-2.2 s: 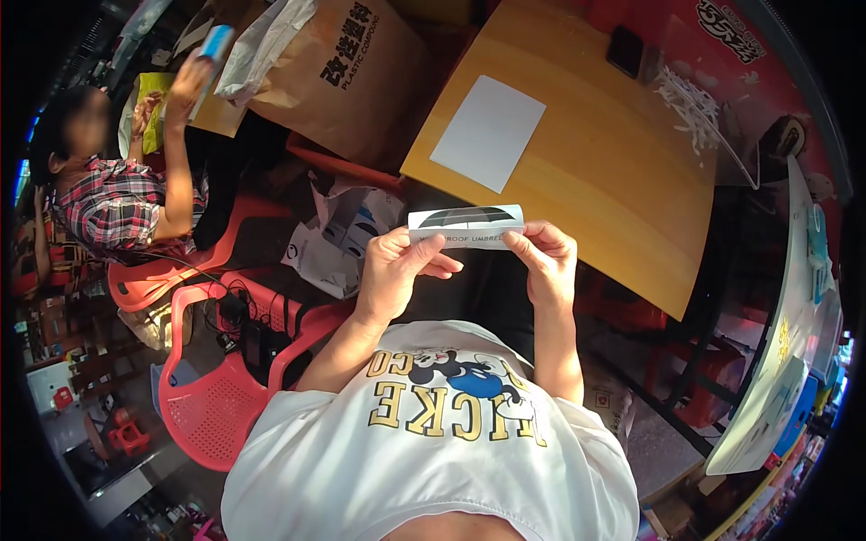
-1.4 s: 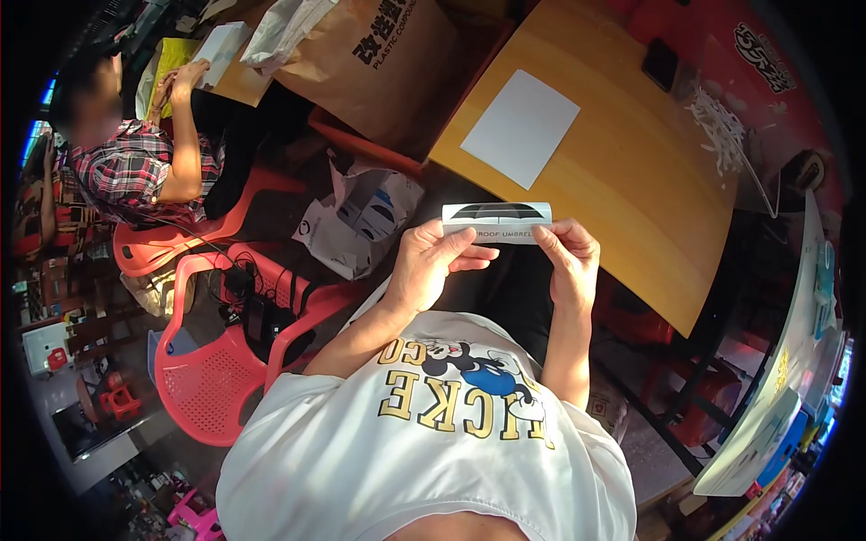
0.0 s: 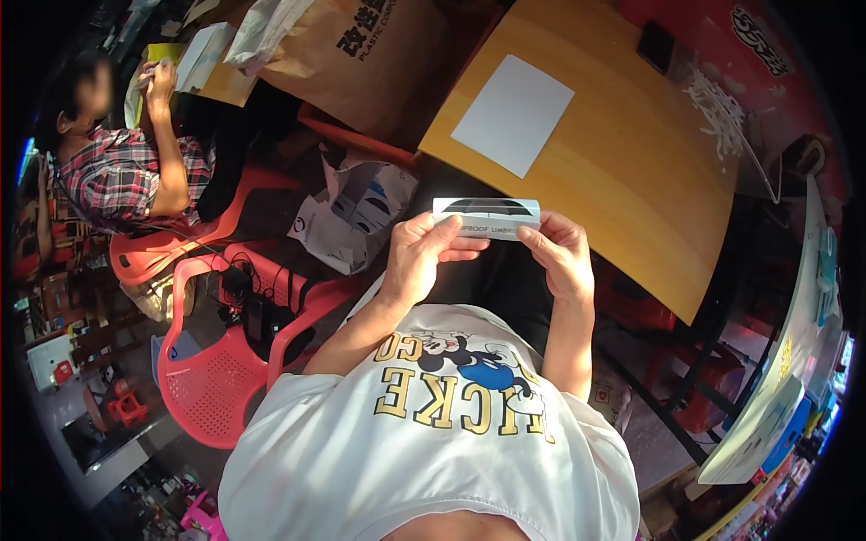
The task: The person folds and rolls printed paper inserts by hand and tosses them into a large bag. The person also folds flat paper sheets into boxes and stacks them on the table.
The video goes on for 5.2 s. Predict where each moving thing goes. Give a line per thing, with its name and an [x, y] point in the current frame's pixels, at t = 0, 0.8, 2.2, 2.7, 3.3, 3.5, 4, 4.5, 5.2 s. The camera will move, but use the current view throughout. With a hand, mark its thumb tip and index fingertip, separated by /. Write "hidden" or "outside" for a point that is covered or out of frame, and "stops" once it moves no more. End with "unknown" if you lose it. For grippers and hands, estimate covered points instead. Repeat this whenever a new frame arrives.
printed umbrella paper sleeve: [486, 218] [470, 197] [477, 218] [474, 221] [463, 207] [469, 216] [468, 204] [477, 187] [488, 174]
left hand: [454, 216]/[473, 217] [449, 223]/[449, 217] [452, 251]/[454, 237] [452, 251]/[455, 236] [441, 238]/[439, 225] [445, 247]/[447, 233] [434, 228]/[440, 225] [431, 188]/[451, 182] [439, 170]/[463, 164]
right hand: [523, 227]/[518, 222] [518, 226]/[531, 210] [542, 220]/[540, 217] [523, 232]/[530, 235] [547, 225]/[546, 228] [525, 220]/[522, 222] [528, 259]/[528, 263] [768, 115]/[779, 111] [542, 200]/[564, 197]

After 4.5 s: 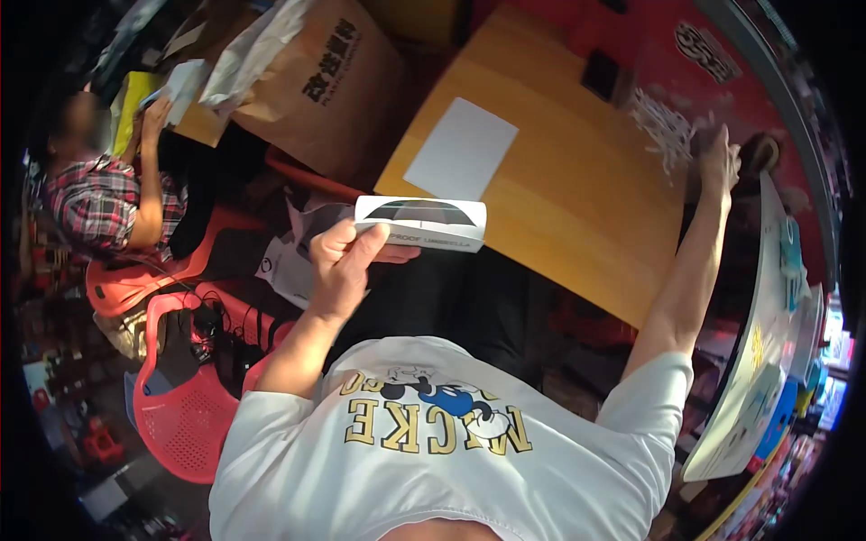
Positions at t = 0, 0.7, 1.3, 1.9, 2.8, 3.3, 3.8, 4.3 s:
printed umbrella paper sleeve: [421, 223] [430, 211] [438, 220] [436, 223] [199, 110] hidden hidden hidden
printed umbrella paper sleeve: [461, 149] [461, 149] [461, 149] [461, 149] [461, 149] [460, 156] [451, 169] [445, 168]
left hand: [381, 226]/[398, 221] [388, 210]/[409, 204] [402, 223]/[418, 216] [426, 228]/[421, 223] [179, 150]/[186, 148] [252, 97]/[245, 82] [404, 253]/[412, 248] [400, 253]/[407, 249]
right hand: [709, 123]/[720, 117] [479, 231]/[499, 226] [463, 239]/[466, 214] [465, 228]/[460, 222] [472, 225]/[456, 223] [468, 213]/[475, 182] [463, 227]/[469, 204] [465, 221]/[465, 215]

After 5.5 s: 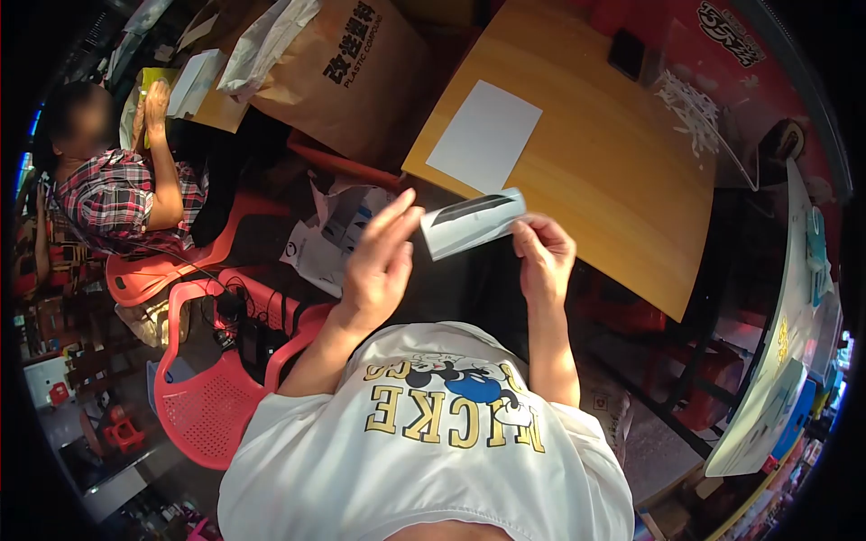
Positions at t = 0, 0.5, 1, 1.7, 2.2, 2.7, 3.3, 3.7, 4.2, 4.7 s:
printed umbrella paper sleeve: [472, 223] [465, 226] [459, 227] [460, 229] [458, 230] [459, 231] [460, 230] [434, 205] [443, 217] [445, 211]
left hand: [409, 246]/[428, 223] [432, 245]/[448, 234] [432, 241]/[443, 232] [430, 242]/[444, 241] [426, 240]/[445, 236] [430, 243]/[448, 239] [435, 250]/[450, 243] [415, 236]/[413, 226] [429, 257]/[419, 246] [426, 254]/[418, 243]
right hand: [514, 226]/[515, 222] [510, 227]/[519, 226] [499, 230]/[506, 235] [500, 228]/[509, 237] [499, 231]/[508, 240] [500, 230]/[507, 239] [504, 228]/[496, 228] [487, 220]/[492, 198] [499, 220]/[502, 220] [498, 218]/[500, 213]

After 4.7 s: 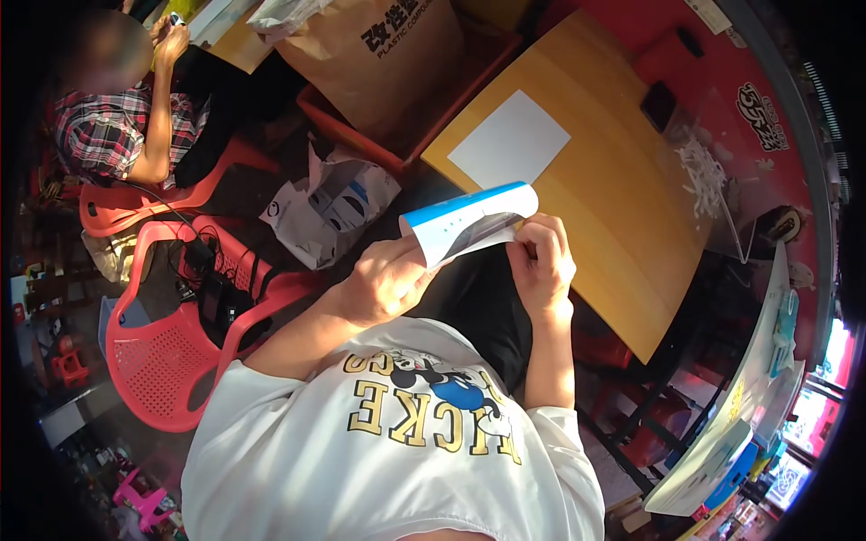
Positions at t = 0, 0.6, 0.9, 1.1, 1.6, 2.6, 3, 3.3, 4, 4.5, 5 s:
printed umbrella paper sleeve: [470, 222] [463, 232] [460, 234] [459, 236] [462, 219] [483, 155] [510, 167] [507, 188] [502, 188] [502, 208] [497, 205]
left hand: [439, 261]/[437, 249] [415, 253]/[434, 245] [415, 256]/[435, 244] [414, 258]/[433, 245] [412, 251]/[410, 251] [436, 158]/[459, 152] [462, 168]/[481, 163] [462, 187]/[481, 178] [464, 189]/[479, 187] [494, 223]/[487, 202] [447, 188]/[469, 198]
right hand: [514, 238]/[521, 236] [511, 245]/[515, 240] [505, 248]/[512, 244] [502, 249]/[507, 246] [523, 264]/[536, 243] [751, 183]/[760, 174] [575, 222]/[599, 204] [559, 223]/[580, 217] [550, 213]/[562, 199] [517, 223]/[526, 212] [547, 210]/[529, 214]

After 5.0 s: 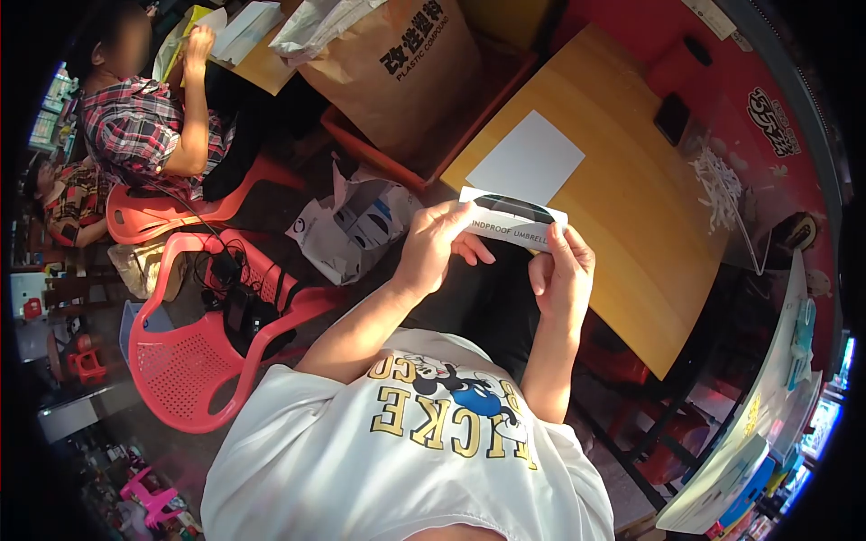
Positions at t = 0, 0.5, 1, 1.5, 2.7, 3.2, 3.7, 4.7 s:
printed umbrella paper sleeve: [513, 220] [443, 221] hidden hidden hidden hidden hidden hidden
printed umbrella paper sleeve: [528, 162] [528, 162] [528, 162] [528, 162] [501, 268] [505, 255] [502, 248] [498, 252]
left hand: [466, 204]/[487, 214] [387, 206]/[397, 211] [316, 13]/[302, 4] [409, 234]/[416, 230] [462, 280]/[500, 267] [458, 262]/[471, 268] [472, 272]/[488, 266] [465, 255]/[481, 259]
right hand: [560, 224]/[543, 229] [517, 250]/[508, 259] [530, 232]/[552, 204] [509, 234]/[531, 196] [549, 263]/[546, 263] [557, 272]/[563, 268] [549, 263]/[556, 264] [542, 262]/[543, 259]

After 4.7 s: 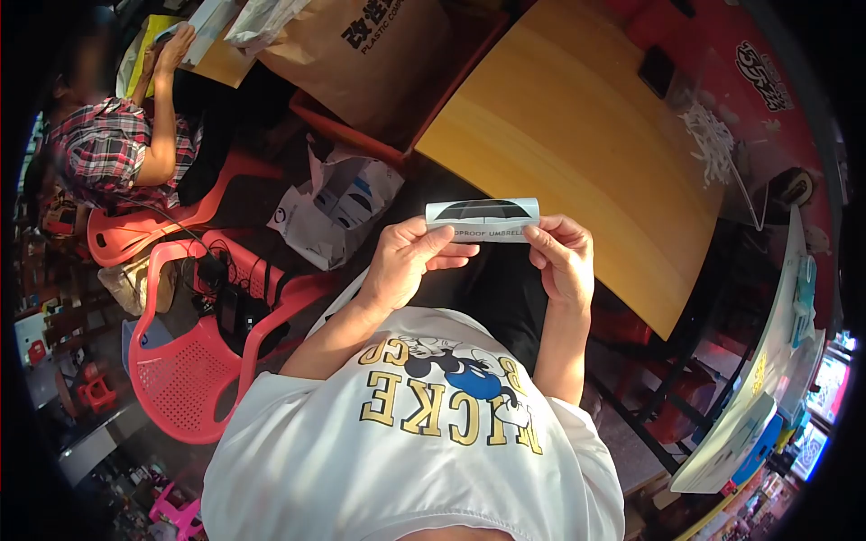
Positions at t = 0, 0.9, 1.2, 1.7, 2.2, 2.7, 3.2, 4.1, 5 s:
printed umbrella paper sleeve: [483, 220] [473, 219] [469, 227] [477, 224] [471, 213] [465, 211] [473, 210] [465, 224] [460, 218]
left hand: [447, 228]/[465, 230] [440, 222]/[455, 226] [438, 226]/[451, 231] [447, 225]/[459, 232] [444, 226]/[455, 222] [442, 244]/[440, 231] [449, 243]/[446, 231] [425, 253]/[438, 242] [418, 244]/[432, 233]
right hand: [532, 228]/[532, 225] [518, 225]/[521, 224] [514, 233]/[512, 230] [517, 232]/[512, 230] [512, 230]/[513, 210] [519, 230]/[524, 228] [524, 225]/[529, 223] [516, 237]/[519, 231] [528, 242]/[529, 249]

